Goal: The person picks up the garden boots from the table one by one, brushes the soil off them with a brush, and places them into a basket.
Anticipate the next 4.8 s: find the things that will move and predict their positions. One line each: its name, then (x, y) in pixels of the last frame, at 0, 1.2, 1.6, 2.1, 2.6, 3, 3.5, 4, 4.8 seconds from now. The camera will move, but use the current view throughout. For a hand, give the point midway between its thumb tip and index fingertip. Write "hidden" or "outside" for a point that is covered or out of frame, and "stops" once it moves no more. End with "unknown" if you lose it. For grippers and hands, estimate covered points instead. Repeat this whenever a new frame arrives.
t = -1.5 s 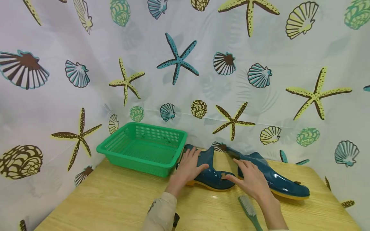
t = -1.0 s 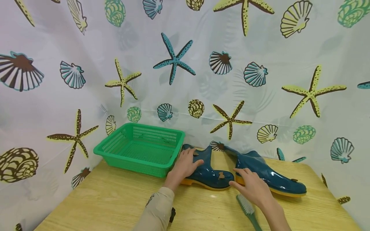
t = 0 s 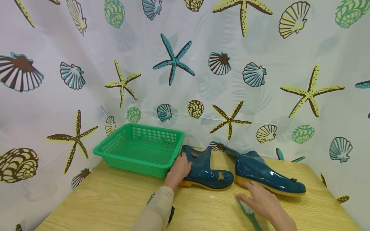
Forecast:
green scrub brush: (249, 212) (249, 212) (248, 211) (249, 210) (252, 210) (252, 210) (251, 204) (253, 198) (254, 190)
rounded brown soil clump: (195, 154) (198, 156) (198, 157) (199, 156) (199, 155) (199, 154) (199, 153) (201, 151) (202, 141)
right hand: (235, 186) (245, 207) (246, 211) (249, 211) (252, 210) (252, 209) (250, 204) (252, 196) (254, 189)

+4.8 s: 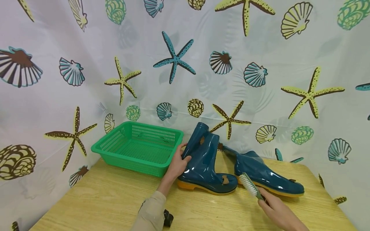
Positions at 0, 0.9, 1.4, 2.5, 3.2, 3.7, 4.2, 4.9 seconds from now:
green scrub brush: (254, 191) (245, 175) (239, 164) (231, 156) (221, 149) (216, 147) (212, 148) (211, 152)
rounded brown soil clump: (202, 141) (198, 138) (199, 137) (196, 145) (192, 149) stops
left hand: (190, 147) (189, 139) (188, 139) (187, 145) stops
right hand: (253, 189) (243, 171) (240, 161) (231, 153) (224, 148) (219, 148) (216, 149) (216, 153)

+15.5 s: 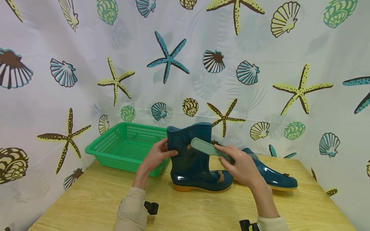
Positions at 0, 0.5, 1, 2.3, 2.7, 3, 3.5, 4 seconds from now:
green scrub brush: (211, 150) (214, 157) (224, 151) (234, 165) (234, 168) (233, 170) (231, 170) (230, 169)
rounded brown soil clump: (189, 147) (181, 198) (175, 195) stops
right hand: (216, 151) (218, 156) (227, 151) (236, 163) (235, 167) (235, 169) stops

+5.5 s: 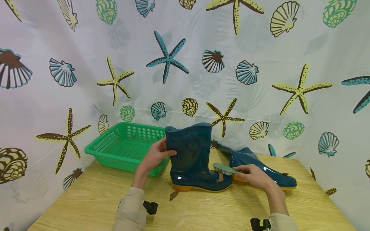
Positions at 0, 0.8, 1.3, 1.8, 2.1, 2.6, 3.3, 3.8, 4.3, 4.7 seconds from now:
green scrub brush: (231, 171) (233, 171) (233, 171) (234, 170) (235, 171) (234, 175) (229, 173) (229, 171) (230, 154) (230, 150)
L-shaped brown soil clump: (220, 178) (220, 178) (220, 178) (220, 178) (221, 179) (219, 184) (215, 179) (204, 200) (203, 206) (203, 206)
right hand: (232, 169) (233, 169) (234, 170) (235, 169) (236, 169) (235, 172) (231, 171) (231, 168) (233, 155) (232, 151)

